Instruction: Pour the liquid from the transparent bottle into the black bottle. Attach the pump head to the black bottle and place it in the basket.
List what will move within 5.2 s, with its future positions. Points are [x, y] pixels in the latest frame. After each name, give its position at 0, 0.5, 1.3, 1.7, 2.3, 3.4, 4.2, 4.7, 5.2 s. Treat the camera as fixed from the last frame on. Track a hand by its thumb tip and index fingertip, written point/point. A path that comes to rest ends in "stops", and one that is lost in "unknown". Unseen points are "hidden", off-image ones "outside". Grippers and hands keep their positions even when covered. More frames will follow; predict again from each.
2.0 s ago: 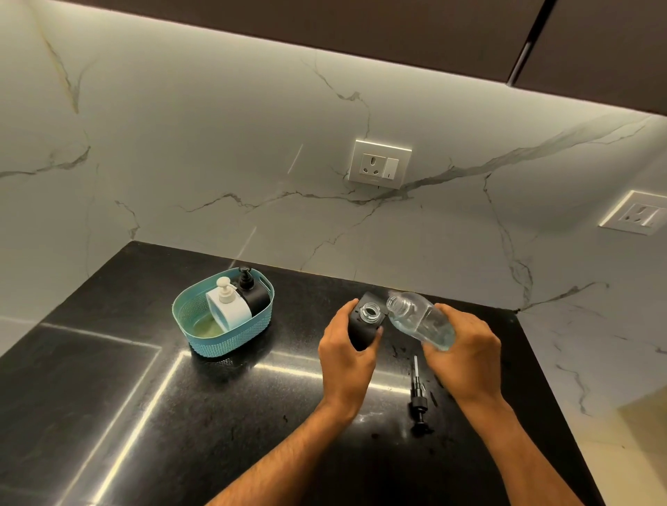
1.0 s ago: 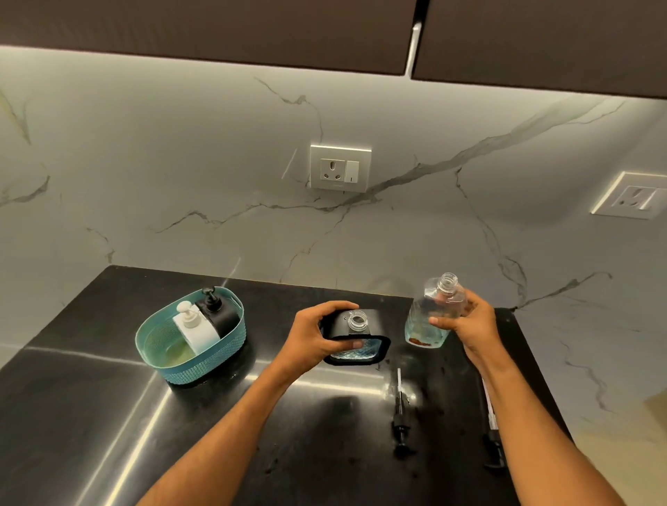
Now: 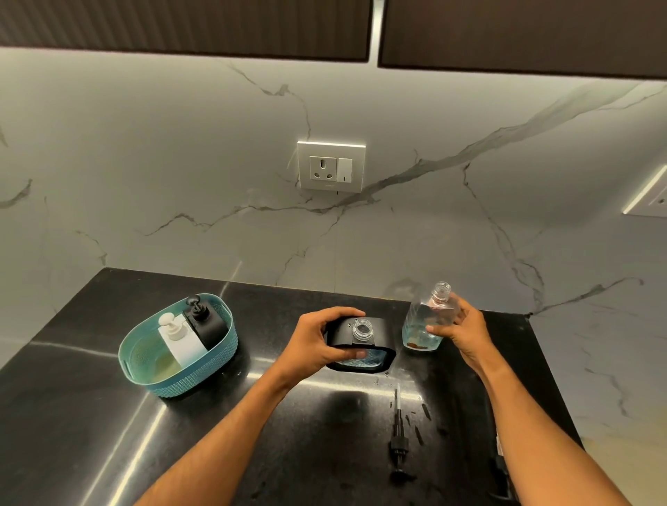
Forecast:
black bottle: [361, 344] [358, 350] [341, 410] [328, 426] [332, 417] [338, 425] [341, 420] [340, 415] [339, 408]
black pump head with short tube: [398, 443] [398, 443] [398, 437] [403, 417] [385, 417] [354, 407] [355, 403] [353, 398] [353, 390]
left hand: [361, 348]/[359, 311] [359, 355]/[356, 316] [342, 423]/[339, 377] [327, 441]/[327, 393] [332, 433]/[331, 385] [351, 439]/[347, 391] [350, 431]/[346, 384] [348, 429]/[346, 380] [347, 420]/[345, 372]
right hand: [427, 334]/[438, 299] [444, 332]/[467, 306] [387, 450]/[404, 446] [396, 432]/[409, 429] [366, 429]/[373, 414] [340, 435]/[352, 381] [332, 430]/[358, 392] [330, 424]/[357, 375] [334, 415]/[345, 379]

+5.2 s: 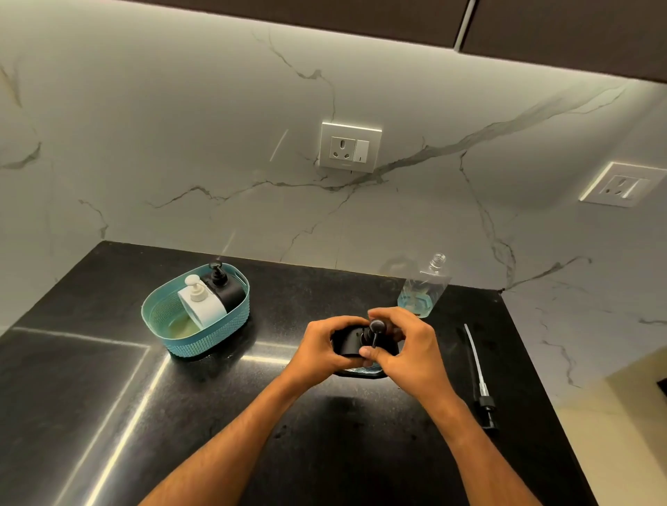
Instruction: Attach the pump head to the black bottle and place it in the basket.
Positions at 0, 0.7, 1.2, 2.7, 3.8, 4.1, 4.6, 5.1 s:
black bottle: [361, 349] [358, 347] [350, 346] [171, 308] [180, 317] [180, 317] [180, 317] [195, 296]
black pump head with short tube: [375, 332] [375, 329] [358, 327] [168, 286] [175, 299] [175, 299] [174, 298] [193, 276]
teal plastic basket: [196, 313] [196, 313] [196, 313] [196, 313] [198, 310] [198, 309] [201, 310] [219, 294]
left hand: [371, 356]/[368, 317] [369, 352]/[368, 314] [351, 351]/[349, 312] [148, 315]/[154, 278] [154, 335]/[144, 298] [171, 333]/[148, 307] [167, 336]/[157, 312] [177, 311]/[181, 282]
right hand: [361, 350]/[370, 321] [360, 344]/[369, 325] [359, 363]/[362, 315] [154, 323]/[172, 302] [209, 295]/[212, 290] [242, 280]/[249, 265] [242, 279]/[230, 274] [262, 280]/[249, 279]

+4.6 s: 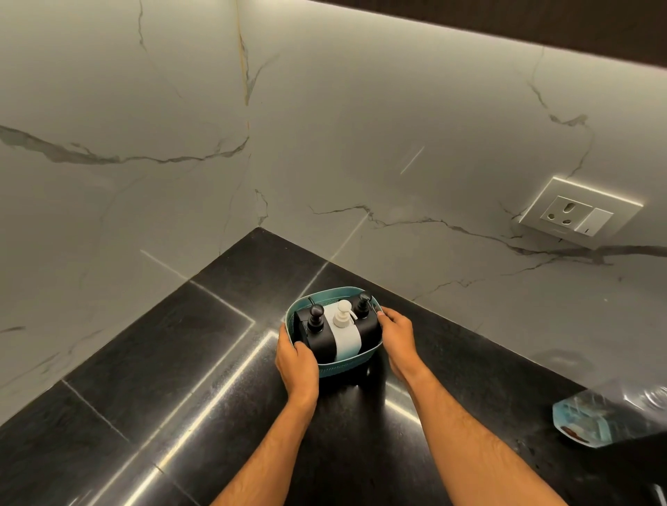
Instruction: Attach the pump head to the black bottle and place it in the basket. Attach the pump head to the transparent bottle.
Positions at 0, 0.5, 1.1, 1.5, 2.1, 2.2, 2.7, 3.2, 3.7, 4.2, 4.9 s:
black bottle: [316, 336] [333, 318] [375, 301] stops
black pump head with short tube: [316, 315] [337, 297] [382, 282] stops
black pump head with long tube: [661, 496] [661, 496] [661, 496] [661, 496] [661, 496] [661, 496] [661, 496] [661, 496] [661, 496] outside outside
teal plastic basket: [333, 334] [354, 322] [396, 315] stops
left hand: [299, 350]/[295, 321] [312, 326]/[323, 297] [372, 300]/[380, 292] [362, 290]/[380, 283] [362, 288]/[377, 281] [362, 288]/[376, 281] [363, 289]/[364, 279] [399, 321]/[383, 301] [562, 398]/[539, 364] [659, 443]/[600, 380] [643, 439]/[617, 389]
right hand: [380, 314]/[370, 306] [399, 323]/[387, 317] [438, 332]/[430, 325] [440, 332]/[433, 318] [440, 332]/[433, 317] [441, 331]/[435, 317] [451, 324]/[442, 327] [504, 363]/[493, 366] [637, 460]/[623, 460] outside outside

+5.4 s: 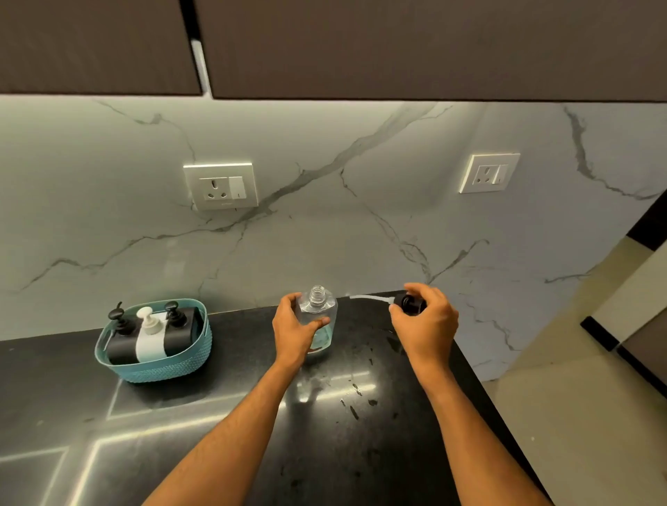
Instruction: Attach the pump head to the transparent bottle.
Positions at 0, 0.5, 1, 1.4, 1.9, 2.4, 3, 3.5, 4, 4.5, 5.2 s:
transparent bottle: [318, 319] [290, 327] [282, 338] [275, 344] [257, 363] [244, 373] [241, 375] [241, 374] [242, 368] [244, 366] [247, 361]
black pump head with long tube: [406, 303] [354, 236] [299, 220] [274, 270] [248, 316] [230, 325] [225, 326] [226, 324] [231, 319] [227, 316] [232, 309]
left hand: [329, 321]/[303, 298] [300, 327]/[272, 305] [291, 341]/[265, 318] [283, 345]/[254, 320] [263, 358]/[238, 328] [250, 369]/[221, 338] [246, 371]/[218, 341] [243, 370]/[215, 338] [245, 365]/[217, 336] [248, 361]/[221, 332] [249, 352]/[222, 324]
right hand: [392, 305]/[405, 290] [341, 241]/[357, 226] [283, 226]/[301, 209] [258, 281]/[271, 262] [235, 338]/[242, 312] [214, 350]/[226, 322] [206, 352]/[216, 316] [209, 350]/[219, 317] [209, 345]/[222, 319] [208, 344]/[219, 304] [212, 337]/[222, 299]

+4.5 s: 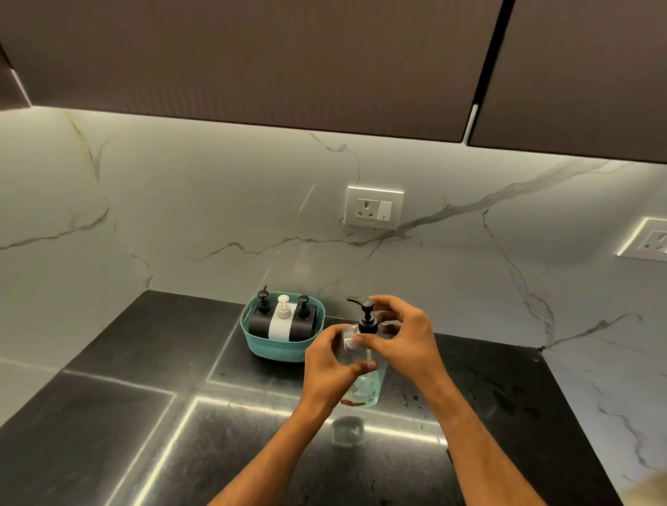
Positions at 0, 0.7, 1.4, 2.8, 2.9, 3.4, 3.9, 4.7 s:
transparent bottle: [364, 369] [367, 365] [367, 364] [417, 367] [421, 369] [431, 368] [447, 362] [484, 350]
black pump head with long tube: [367, 319] [371, 314] [372, 314] [429, 321] [434, 320] [447, 318] [464, 313] [504, 302]
left hand: [375, 365]/[356, 332] [377, 357]/[357, 325] [378, 358]/[359, 324] [426, 363]/[408, 329] [430, 363]/[412, 329] [443, 361]/[422, 327] [460, 360]/[442, 326] [495, 347]/[477, 315]
right hand: [352, 339]/[367, 307] [357, 333]/[369, 303] [359, 331]/[372, 301] [410, 335]/[429, 313] [415, 337]/[432, 306] [422, 332]/[444, 313] [447, 324]/[463, 303] [480, 314]/[507, 304]

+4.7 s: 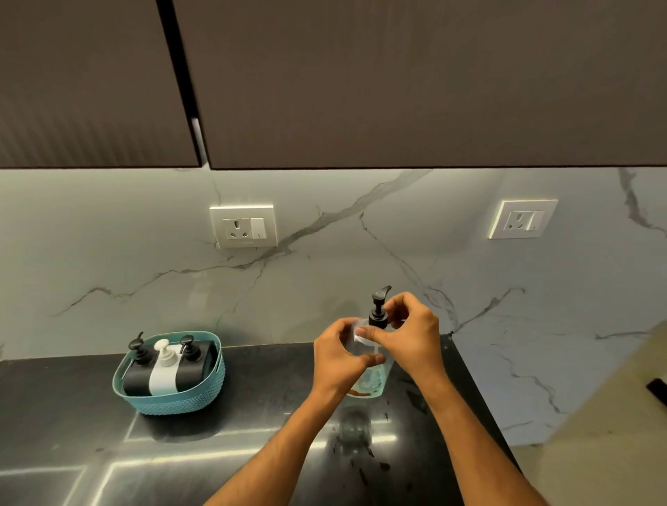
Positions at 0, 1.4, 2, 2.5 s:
transparent bottle: [371, 362] [376, 328] stops
black pump head with long tube: [378, 311] [377, 294] [379, 301] [378, 301]
left hand: [381, 357]/[362, 325] [386, 329]/[366, 306] [385, 337]/[367, 311] [383, 335]/[364, 309]
right hand: [356, 329]/[382, 312] [377, 322]/[386, 289] [385, 333]/[385, 302] [385, 332]/[384, 301]

